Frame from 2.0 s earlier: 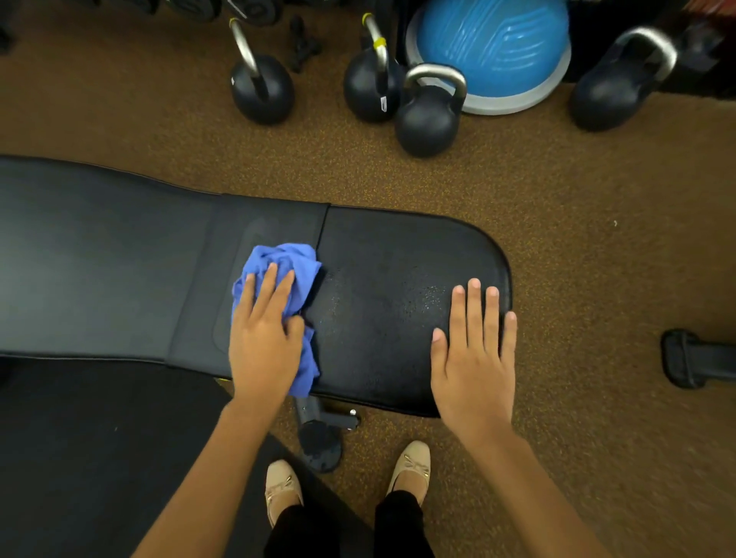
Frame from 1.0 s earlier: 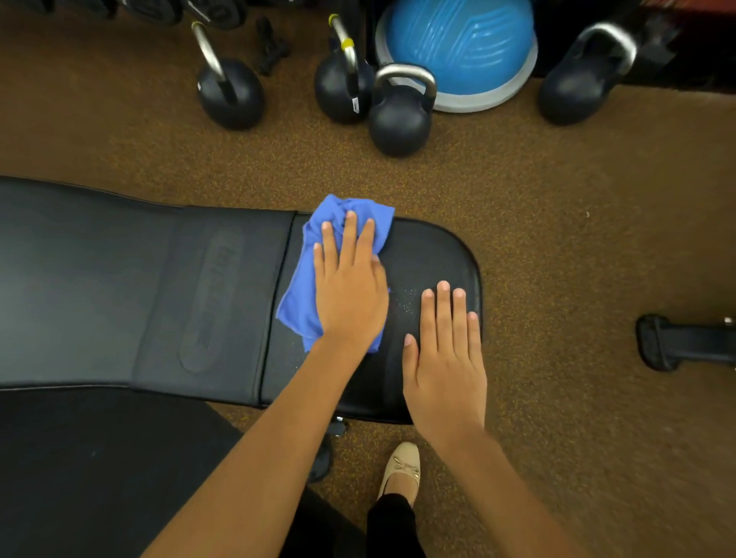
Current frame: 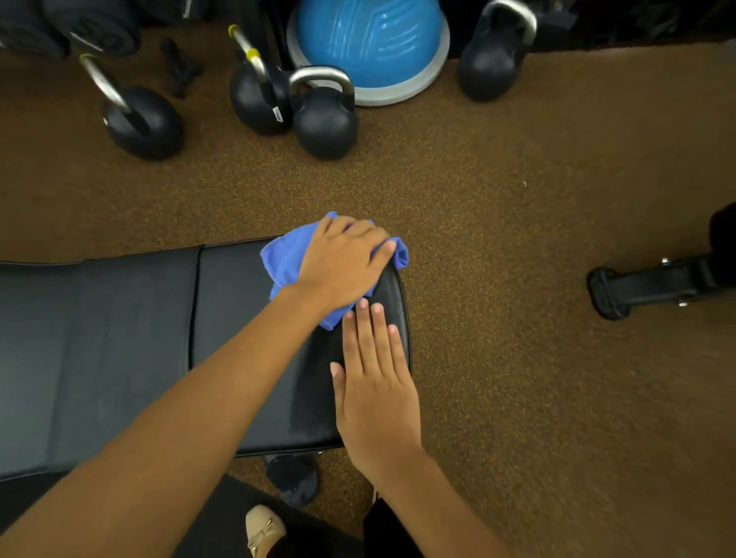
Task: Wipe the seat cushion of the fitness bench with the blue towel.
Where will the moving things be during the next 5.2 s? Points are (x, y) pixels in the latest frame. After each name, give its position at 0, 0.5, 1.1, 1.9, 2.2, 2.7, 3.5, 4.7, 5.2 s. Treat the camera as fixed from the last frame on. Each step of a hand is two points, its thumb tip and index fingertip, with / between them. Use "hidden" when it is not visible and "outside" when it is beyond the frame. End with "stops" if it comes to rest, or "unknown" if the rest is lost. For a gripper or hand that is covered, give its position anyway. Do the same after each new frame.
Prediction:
blue towel: (328, 267) (347, 272) (311, 269) (319, 340) (363, 351) (357, 317) (365, 384) (348, 352) (289, 373)
left hand: (391, 242)/(378, 248) (410, 283)/(401, 284) (364, 251)/(358, 234) (247, 322)/(256, 287) (284, 333)/(285, 296) (282, 331)/(284, 295) (281, 328)/(283, 292) (271, 330)/(281, 292) (308, 360)/(292, 318)
right hand: (342, 359)/(359, 313) (345, 374)/(358, 326) (345, 374)/(358, 326) (271, 325)/(304, 278) (351, 337)/(370, 292) (337, 302)/(352, 266) (370, 347)/(411, 315) (321, 331)/(347, 292) (344, 336)/(344, 290)

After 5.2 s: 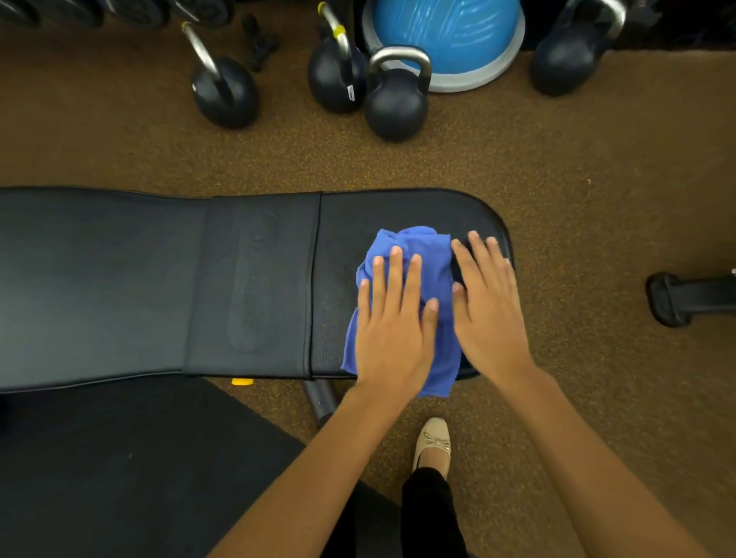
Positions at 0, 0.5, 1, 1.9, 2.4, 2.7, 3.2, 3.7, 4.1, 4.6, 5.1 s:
blue towel: (405, 308) (360, 318) (371, 316) (371, 348) (284, 371) outside outside outside outside outside outside
left hand: (428, 297)/(408, 261) (389, 302)/(365, 269) (400, 298)/(384, 264) (409, 347)/(389, 305) (249, 390)/(215, 353) (31, 434)/(90, 395) outside outside outside outside outside
right hand: (460, 280)/(459, 240) (465, 281)/(469, 244) (465, 282)/(470, 244) (376, 291)/(376, 270) (249, 326)/(243, 325) outside outside outside outside outside outside

